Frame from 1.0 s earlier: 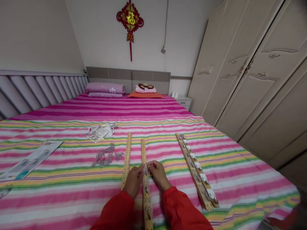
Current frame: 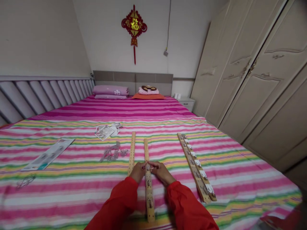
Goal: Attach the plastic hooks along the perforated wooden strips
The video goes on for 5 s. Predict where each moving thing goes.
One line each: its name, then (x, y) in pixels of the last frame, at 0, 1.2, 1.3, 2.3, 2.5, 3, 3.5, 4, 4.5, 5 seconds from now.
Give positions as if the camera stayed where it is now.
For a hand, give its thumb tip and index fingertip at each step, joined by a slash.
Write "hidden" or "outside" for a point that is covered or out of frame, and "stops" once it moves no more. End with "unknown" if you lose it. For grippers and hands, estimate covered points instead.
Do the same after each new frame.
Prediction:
clear plastic hook: (148, 168) (149, 175) stops
clear plastic hook: hidden hidden hidden (128, 164) (136, 169) (145, 176) (149, 178) (149, 176) (149, 166) (148, 160)
right hand: (148, 169)/(147, 163) (152, 177)/(151, 168) (154, 178)/(152, 167) (156, 172)/(156, 167) (153, 170)/(151, 169) (148, 177)/(148, 171) (154, 174)/(153, 175) (152, 176)/(152, 179) (152, 165)/(153, 166) (150, 161)/(152, 160)

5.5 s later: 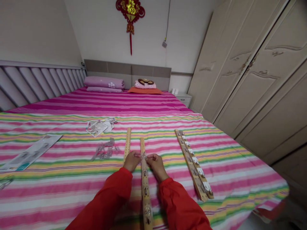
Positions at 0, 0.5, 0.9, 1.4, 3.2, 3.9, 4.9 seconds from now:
left hand: (144, 159)/(141, 155) (142, 159)/(139, 155) (142, 154)/(142, 151) (143, 151)/(145, 146) (141, 161)/(140, 158) (141, 161)/(144, 156) (146, 164)/(147, 163)
right hand: (146, 158)/(147, 157) (145, 159)/(147, 158) (147, 157)/(148, 154) (150, 153)/(145, 150) (145, 155)/(146, 154) (143, 160)/(142, 156) (143, 165)/(142, 159)

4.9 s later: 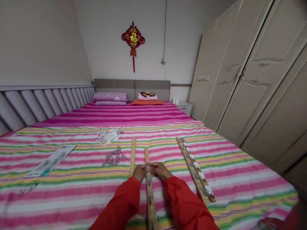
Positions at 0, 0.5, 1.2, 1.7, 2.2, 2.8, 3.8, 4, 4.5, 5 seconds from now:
clear plastic hook: hidden hidden hidden (122, 152) (140, 168) (149, 183) (150, 186) (150, 186) (149, 165) (148, 162)
left hand: (150, 170)/(151, 169) (143, 169)/(146, 166) (121, 155)/(123, 157) (119, 153)/(120, 153) (136, 171)/(134, 173) (145, 183)/(146, 184) (148, 182)/(148, 180) (150, 185)/(149, 185) (149, 165)/(147, 162) (147, 161)/(147, 161)
right hand: (148, 171)/(147, 165) (151, 173)/(149, 166) (153, 171)/(153, 167) (154, 170)/(153, 167) (155, 165)/(154, 167) (153, 179)/(153, 178) (152, 180)/(152, 180) (150, 177)/(150, 177) (151, 160)/(152, 158) (150, 159)/(149, 156)

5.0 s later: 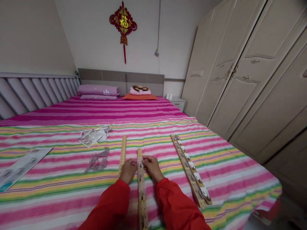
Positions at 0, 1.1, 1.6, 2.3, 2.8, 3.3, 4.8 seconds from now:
clear plastic hook: hidden hidden hidden hidden (95, 162) (133, 171) (138, 161)
left hand: (138, 164)/(138, 163) (140, 166)/(143, 161) (143, 163)/(144, 162) (103, 158)/(100, 161) (99, 157)/(99, 158) (124, 178)/(131, 175) (138, 159)/(135, 159)
right hand: (142, 161)/(141, 158) (139, 164)/(136, 163) (137, 167)/(136, 165) (143, 163)/(141, 157) (145, 160)/(145, 159) (143, 160)/(139, 166) (140, 155)/(139, 155)

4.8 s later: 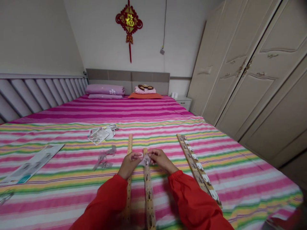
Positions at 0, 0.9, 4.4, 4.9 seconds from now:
clear plastic hook: (145, 160) (146, 153) hidden hidden
left hand: (145, 158)/(142, 157) (145, 152)/(143, 152) (106, 185)/(107, 179) (108, 185)/(109, 180)
right hand: (147, 154)/(146, 154) (147, 150)/(148, 148) unknown

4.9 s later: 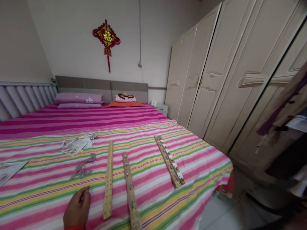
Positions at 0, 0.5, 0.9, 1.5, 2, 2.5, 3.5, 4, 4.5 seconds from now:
perforated wooden strip: hidden (153, 169) (160, 163) stops
clear plastic hook: hidden (153, 167) (160, 162) stops
clear plastic hook: hidden (149, 156) (158, 153) stops
clear plastic hook: hidden (146, 147) (155, 146) stops
clear plastic hook: hidden (144, 140) (153, 140) stops
left hand: (88, 191)/(88, 188) (88, 192)/(88, 189) (87, 192)/(88, 189) (87, 193)/(89, 189) (88, 193)/(91, 189) (89, 193)/(92, 188) (74, 183)/(73, 180) (70, 178)/(69, 179) (72, 190)/(72, 186)

